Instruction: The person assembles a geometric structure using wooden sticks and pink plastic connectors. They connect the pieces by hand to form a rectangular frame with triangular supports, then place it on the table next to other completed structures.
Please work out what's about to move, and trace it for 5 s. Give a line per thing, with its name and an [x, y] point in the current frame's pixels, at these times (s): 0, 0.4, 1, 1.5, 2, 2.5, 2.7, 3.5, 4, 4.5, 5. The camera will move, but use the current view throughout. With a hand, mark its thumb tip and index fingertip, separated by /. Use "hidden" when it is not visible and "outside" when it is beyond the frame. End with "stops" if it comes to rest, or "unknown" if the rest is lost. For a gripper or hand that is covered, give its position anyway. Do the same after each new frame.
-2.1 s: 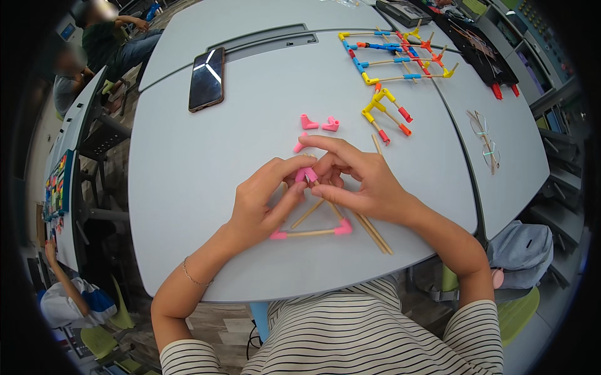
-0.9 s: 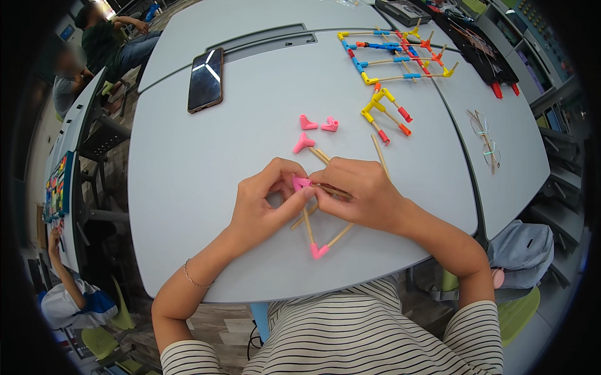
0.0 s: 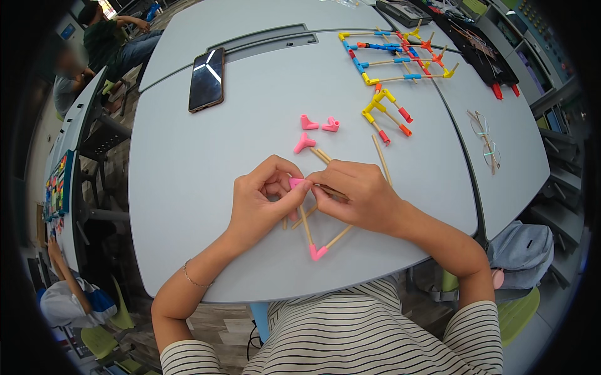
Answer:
triangle frame of sticks and pink connectors: [324, 214] [325, 212] [324, 212] [325, 211] [325, 210] [329, 202] [329, 196] [326, 196] [325, 192] [333, 190] [324, 197]
left hand: [303, 184]/[297, 181] [303, 182]/[297, 179] [302, 181]/[297, 180] [303, 180]/[296, 180] [304, 181]/[299, 176] [329, 236]/[312, 146] [332, 255]/[309, 139] [324, 227]/[314, 143] [321, 220]/[308, 139] [318, 214]/[324, 156] [309, 189]/[314, 177]
right hand: [320, 193]/[315, 182] [323, 189]/[317, 178] [322, 189]/[317, 178] [321, 188]/[317, 178] [319, 185]/[319, 180] [322, 168]/[325, 157] [323, 166]/[322, 153] [324, 166]/[322, 163] [324, 162]/[320, 149] [330, 154]/[312, 136] [330, 153]/[314, 151]

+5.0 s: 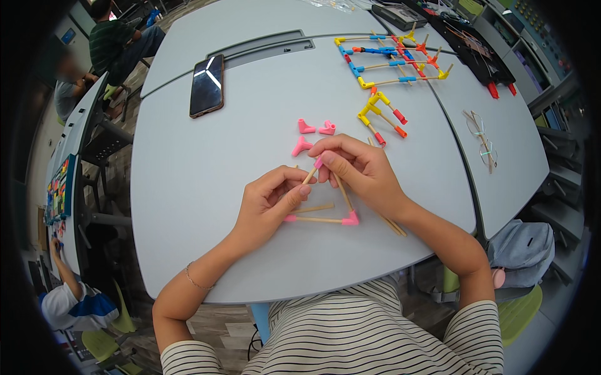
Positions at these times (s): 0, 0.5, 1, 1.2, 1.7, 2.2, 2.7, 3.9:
triangle frame of sticks and pink connectors: [321, 199] [319, 201] [314, 193] [315, 186] [316, 190] [318, 182] [320, 194] [381, 141]
short wooden stick: [296, 168] [296, 168] [296, 168] [296, 168] [296, 168] [296, 168] [296, 168] [281, 187]
left hand: [307, 191]/[312, 179] [305, 190]/[307, 191] [305, 193]/[307, 185] [306, 198]/[309, 189] [305, 200]/[308, 192] [303, 196]/[307, 189] [311, 206]/[310, 199] [296, 211]/[298, 176]
right hand: [326, 155]/[311, 154] [319, 173]/[309, 169] [318, 183]/[309, 163] [315, 193]/[311, 174] [315, 193]/[311, 177] [320, 183]/[314, 155] [323, 183]/[324, 190] [411, 86]/[388, 107]

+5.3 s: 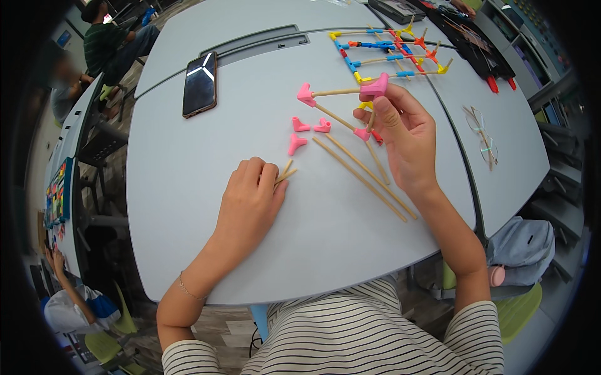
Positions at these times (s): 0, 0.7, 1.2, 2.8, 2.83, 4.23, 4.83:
triangle frame of sticks and pink connectors: [347, 105] [334, 95] [330, 103] stops
short wooden stick: [284, 172] [301, 178] [300, 177] [307, 190] [307, 190] [297, 173] [295, 174]
short wooden stick: [285, 176] [306, 178] [307, 178] [313, 191] [313, 191] [302, 176] [292, 204]
pink three-way connector: [323, 127] [323, 127] [323, 127] [321, 133] [321, 133] [315, 172] [315, 179]
left hand: [279, 182]/[273, 179] [295, 188]/[290, 187] [294, 188]/[291, 188] [299, 199]/[296, 197] [299, 200]/[296, 197] [292, 184]/[291, 184] [293, 183]/[291, 183]
right hand: [380, 99]/[365, 86] [339, 95]/[339, 78] [339, 115]/[342, 105] [323, 144]/[329, 132] [323, 144]/[329, 133] [318, 179]/[317, 169] [318, 188]/[322, 175]

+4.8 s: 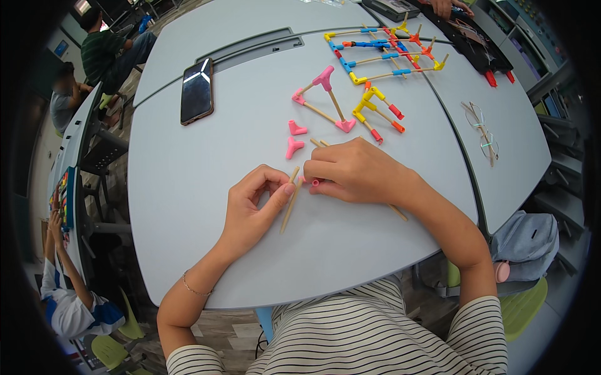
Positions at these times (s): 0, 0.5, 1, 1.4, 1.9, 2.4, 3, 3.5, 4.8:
short wooden stick: [292, 178] [295, 179] [297, 183] [288, 183] [288, 186] [292, 188] [281, 180] [272, 173] [279, 177]
short wooden stick: [290, 208] [293, 223] stops
pink three-way connector: [313, 182] [311, 175] [308, 178] [304, 183] [302, 187] stops
left hand: [291, 187]/[290, 187] [294, 190]/[291, 188] [295, 190]/[295, 185] [289, 186]/[292, 182] [288, 185]/[291, 179] [290, 187]/[294, 183] [279, 180]/[278, 172] [264, 170]/[267, 165] [289, 186]/[291, 182]
right hand: [316, 191]/[319, 178] [319, 182]/[322, 171] [321, 180]/[319, 175] [316, 186]/[311, 179] [317, 185]/[307, 178] [312, 189]/[313, 179] [310, 193]/[311, 181] [314, 187]/[311, 179] [311, 194]/[311, 184]

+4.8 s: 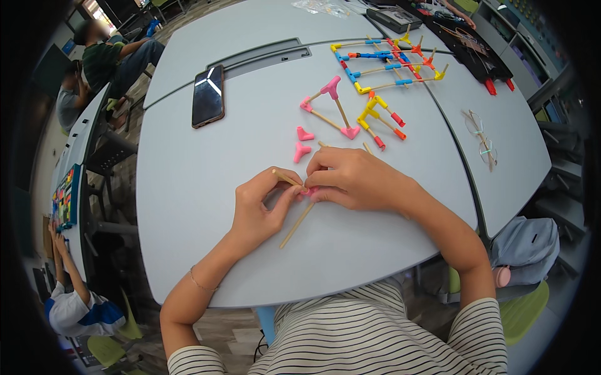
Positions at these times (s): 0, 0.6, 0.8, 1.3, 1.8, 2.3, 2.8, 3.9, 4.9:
short wooden stick: [287, 179] [305, 166] [308, 168] [308, 168] [308, 168] [308, 168] [308, 168] [307, 211] [310, 207]
short wooden stick: [297, 225] [306, 211] [291, 209] [295, 190] [276, 180] [268, 180] [275, 183] [298, 198] [299, 199]
pink three-way connector: [309, 191] [323, 174] [326, 173] [326, 173] [326, 173] [326, 173] [326, 173] hidden hidden
pink three-way connector: [301, 152] [301, 152] [301, 152] [300, 151] [301, 152] [295, 146] [290, 153] [278, 170] [289, 160]
left hand: [297, 189]/[298, 185] [316, 216]/[305, 202] [311, 213]/[303, 205] [295, 190]/[291, 190] [286, 174]/[287, 181] [282, 173]/[287, 188] [288, 178]/[292, 190] [307, 201]/[304, 198] [305, 201]/[306, 200]
right hand: [317, 197]/[318, 187] [327, 183]/[321, 170] [317, 181]/[317, 165] [317, 162]/[313, 153] [313, 191]/[310, 165] [307, 197]/[302, 158] [307, 198]/[298, 157] [302, 223]/[289, 175] [308, 206]/[296, 171]

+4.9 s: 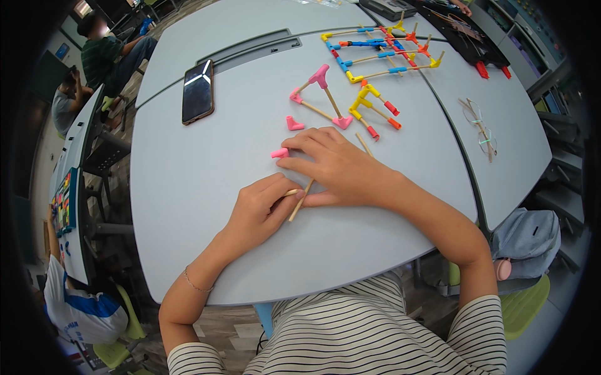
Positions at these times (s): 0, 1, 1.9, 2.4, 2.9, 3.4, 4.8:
short wooden stick: [300, 201] [311, 189] [287, 186] [289, 169] [285, 166] [294, 161] [296, 144]
short wooden stick: [289, 193] [295, 195] [278, 176] [273, 172] [255, 186] [258, 189] [276, 193]
pink three-way connector: hidden [305, 150] [308, 168] [306, 166] [302, 174] [303, 183] [306, 184]
pink three-way connector: [280, 154] [290, 147] [293, 155] [286, 162] [293, 181] [294, 190] [292, 192]
left hand: [297, 194]/[297, 194] [302, 198]/[307, 184] [283, 176]/[294, 175] [279, 172]/[286, 170] [290, 183]/[285, 177] [290, 185]/[284, 186] [292, 199]/[287, 190]
right hand: [300, 200]/[286, 164] [310, 189]/[295, 158] [308, 180]/[300, 164] [301, 183]/[292, 167] [299, 188]/[292, 177] [301, 187]/[293, 175] [300, 175]/[295, 180]

